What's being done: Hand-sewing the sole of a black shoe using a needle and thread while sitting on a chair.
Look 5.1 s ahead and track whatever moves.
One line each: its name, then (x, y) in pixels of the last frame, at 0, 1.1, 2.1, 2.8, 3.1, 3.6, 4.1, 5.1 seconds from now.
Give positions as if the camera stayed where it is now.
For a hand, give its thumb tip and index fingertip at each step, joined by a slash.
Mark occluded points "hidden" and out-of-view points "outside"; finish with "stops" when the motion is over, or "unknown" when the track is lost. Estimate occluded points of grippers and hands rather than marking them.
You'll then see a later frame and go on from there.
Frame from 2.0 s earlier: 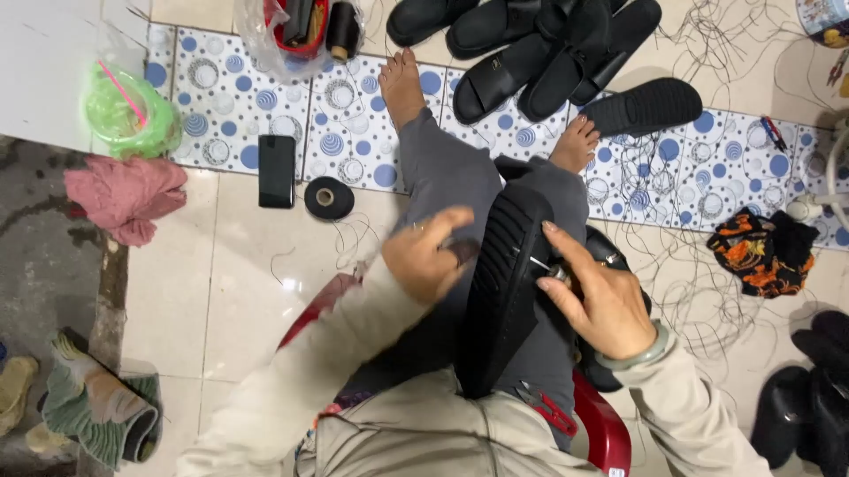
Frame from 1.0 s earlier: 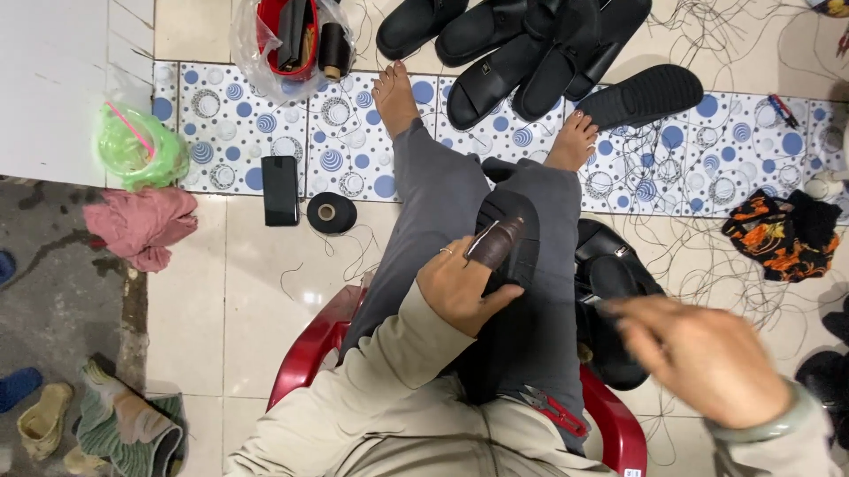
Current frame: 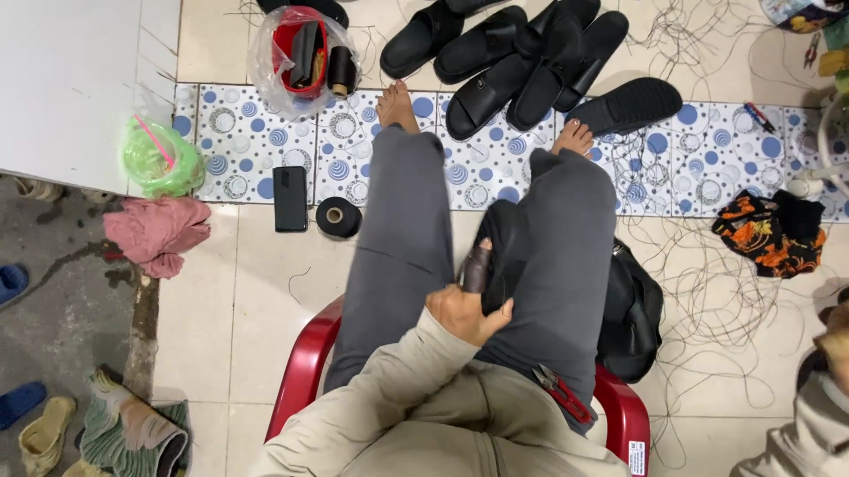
black slide sandal: (496, 272) (484, 260) stops
sewing awl: hidden (561, 278) (524, 269) (524, 264) (521, 266) (521, 266) (529, 268) (546, 271)
black sewing thread: (395, 258) hidden hidden hidden hidden hidden hidden (496, 263)
left hand: (509, 292)/(481, 244) (396, 76)/(412, 79) (490, 286)/(495, 201) (495, 284)/(500, 199) (459, 280)/(440, 286) (469, 275)/(467, 213) (466, 269)/(447, 205) (456, 275)/(452, 253)
right hand: outside (540, 274)/(547, 267) (532, 287)/(506, 262) (511, 275)/(517, 260) (513, 279)/(509, 233) (509, 272)/(499, 230) (503, 266)/(484, 230) (529, 276)/(532, 274)

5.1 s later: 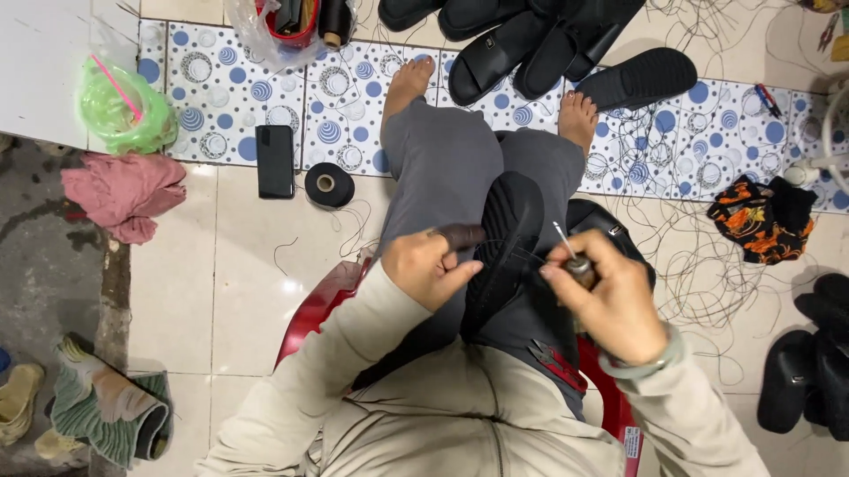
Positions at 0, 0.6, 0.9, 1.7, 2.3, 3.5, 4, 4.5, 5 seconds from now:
sewing awl: (576, 265) (705, 321) (625, 325) (547, 257) (546, 250) (674, 288) (580, 266) (609, 268) (591, 261)
black sewing thread: (520, 253) (685, 314) hidden hidden hidden (558, 246) (533, 257) (543, 260) (526, 258)
left hand: (474, 263)/(470, 239) (506, 152)/(509, 148) (422, 43)/(438, 58) (508, 266)/(522, 185) (513, 266)/(521, 187) (488, 243)/(483, 222) (460, 300)/(453, 280) (500, 220)/(510, 211) (495, 223)/(508, 205)
right hand: (557, 269)/(560, 267) (705, 321)/(690, 340) (603, 313)/(606, 328) (555, 280)/(539, 240) (532, 265)/(542, 245) (647, 300)/(628, 254) (557, 265)/(549, 258) (560, 272)/(569, 259) (550, 274)/(552, 276)

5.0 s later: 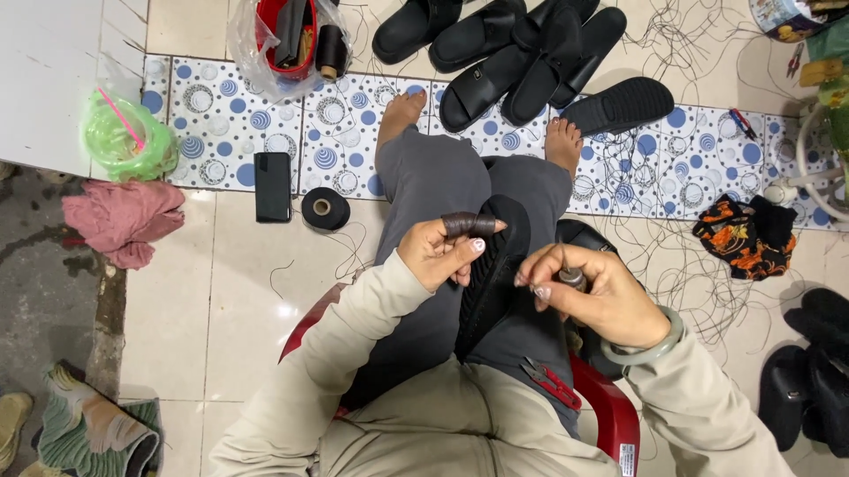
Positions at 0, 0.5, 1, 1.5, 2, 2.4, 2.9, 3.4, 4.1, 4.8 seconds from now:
sewing awl: (572, 277) (547, 277) (549, 293) (607, 347) (561, 301) (527, 268) (526, 257) (536, 275) (539, 269) (566, 268)
black sewing thread: (512, 276) (501, 271) hidden hidden hidden hidden hidden hidden (489, 257) (481, 258)
left hand: (483, 242)/(495, 226) (482, 246)/(493, 228) (480, 242)/(491, 224) (396, 49)/(424, 51) (352, 208)/(345, 183) (491, 287)/(473, 253) (500, 279)/(490, 226) (472, 284)/(459, 248) (472, 266)/(480, 217) (450, 281)/(445, 256)
right hand: (534, 290)/(537, 291) (535, 282)/(567, 299) (516, 298)/(520, 296) (582, 330)/(586, 354) (577, 307)/(568, 263) (543, 297)/(524, 257) (531, 277)/(525, 259) (528, 290)/(535, 271) (542, 282)/(525, 243) (543, 274)/(544, 260)

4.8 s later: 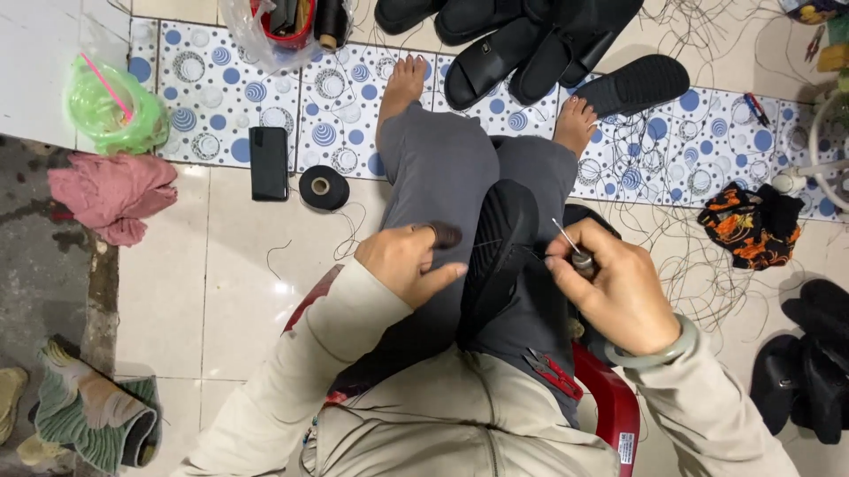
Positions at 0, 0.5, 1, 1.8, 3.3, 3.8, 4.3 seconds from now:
black slide sandal: (496, 258) (496, 258) (496, 258) (494, 265) (498, 268) (514, 283) (514, 283)
sewing awl: (578, 257) (547, 259) (643, 288) (536, 266) (539, 261) (564, 274) (591, 287)
black sewing thread: (488, 244) (492, 271) hidden hidden hidden (495, 248) (493, 254)
left hand: (455, 267)/(450, 241) (474, 291)/(477, 288) (453, 63)/(471, 78) (494, 274)/(500, 191) (488, 274)/(491, 262) (477, 251)/(475, 197) (470, 279)/(453, 270)
right hand: (553, 263)/(555, 248) (540, 273)/(551, 257) (590, 289)/(608, 283) (548, 298)/(533, 256) (532, 272)/(530, 236) (605, 301)/(584, 256) (559, 286)/(573, 269)

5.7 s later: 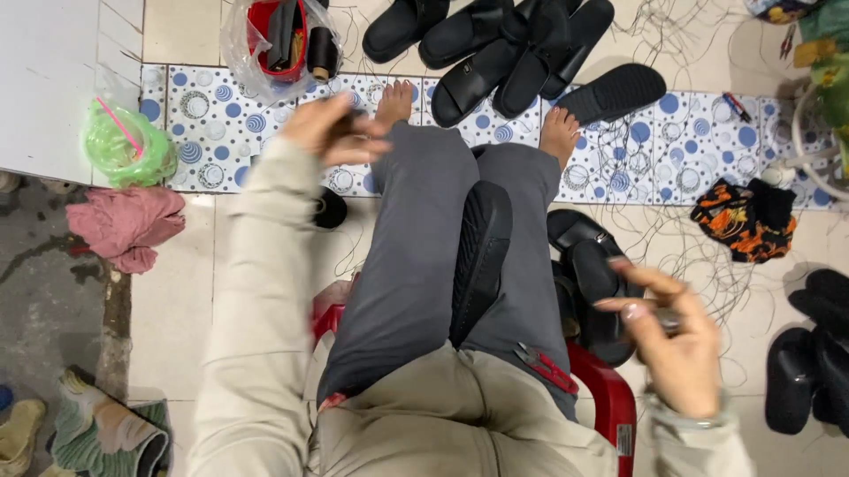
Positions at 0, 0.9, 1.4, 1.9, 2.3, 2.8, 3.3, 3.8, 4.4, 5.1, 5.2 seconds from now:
black slide sandal: (480, 260) (480, 260) (480, 260) (480, 260) (513, 271) (571, 275) (555, 284) (519, 202) (499, 209) stops
sewing awl: (663, 319) hidden hidden (564, 245) (595, 245) (604, 276) (612, 309) (621, 343) (512, 265) (589, 263) (629, 277)
red thread snips: (547, 367) (525, 263) (536, 244) (548, 224) (579, 226) (618, 300) (607, 307) (531, 362) stops
left hand: (352, 97)/(365, 108) (505, 224)/(512, 206) (503, 229)/(519, 215) (404, 203)/(398, 162) (531, 269)/(528, 259) (585, 286)/(583, 281) (566, 245)/(553, 239) (494, 215)/(458, 166) (488, 314)/(459, 264) (509, 319)/(469, 236) (505, 323)/(470, 235)
right hand: (620, 305)/(622, 285) (519, 270)/(523, 245) (515, 256)/(518, 246) (519, 233)/(537, 196) (551, 242)/(568, 207) (633, 315)/(640, 295) (614, 324)/(618, 306) (590, 329)/(574, 301) (482, 267)/(494, 231) (577, 273)/(578, 252) (621, 289)/(620, 273)

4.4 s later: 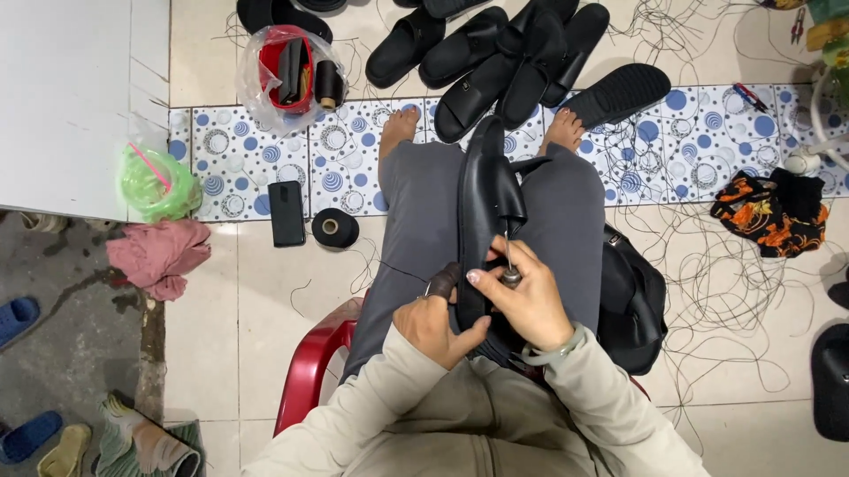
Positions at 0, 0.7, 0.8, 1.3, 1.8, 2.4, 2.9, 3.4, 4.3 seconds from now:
black slide sandal: (488, 219) (488, 220) (492, 220) (506, 221) (486, 228) (476, 231) (484, 224) (482, 217) (454, 217)
sewing awl: (509, 272) (587, 266) (632, 278) (598, 325) (634, 313) (506, 311) (502, 310) (505, 307) hidden
left hand: (488, 321)/(456, 273) (509, 326)/(465, 246) (507, 330)/(467, 245) (508, 327)/(472, 246) (504, 334)/(470, 245) (492, 338)/(470, 252) (495, 338)/(473, 256) (496, 335)/(471, 260) (398, 292)/(444, 236)
right hand: (479, 275)/(491, 240) (575, 277)/(576, 256) (625, 291)/(623, 275) (616, 340)/(598, 325) (628, 328)/(626, 300) (530, 336)/(504, 298) (531, 333)/(502, 301) (516, 320)/(500, 308) (451, 328)/(456, 318)

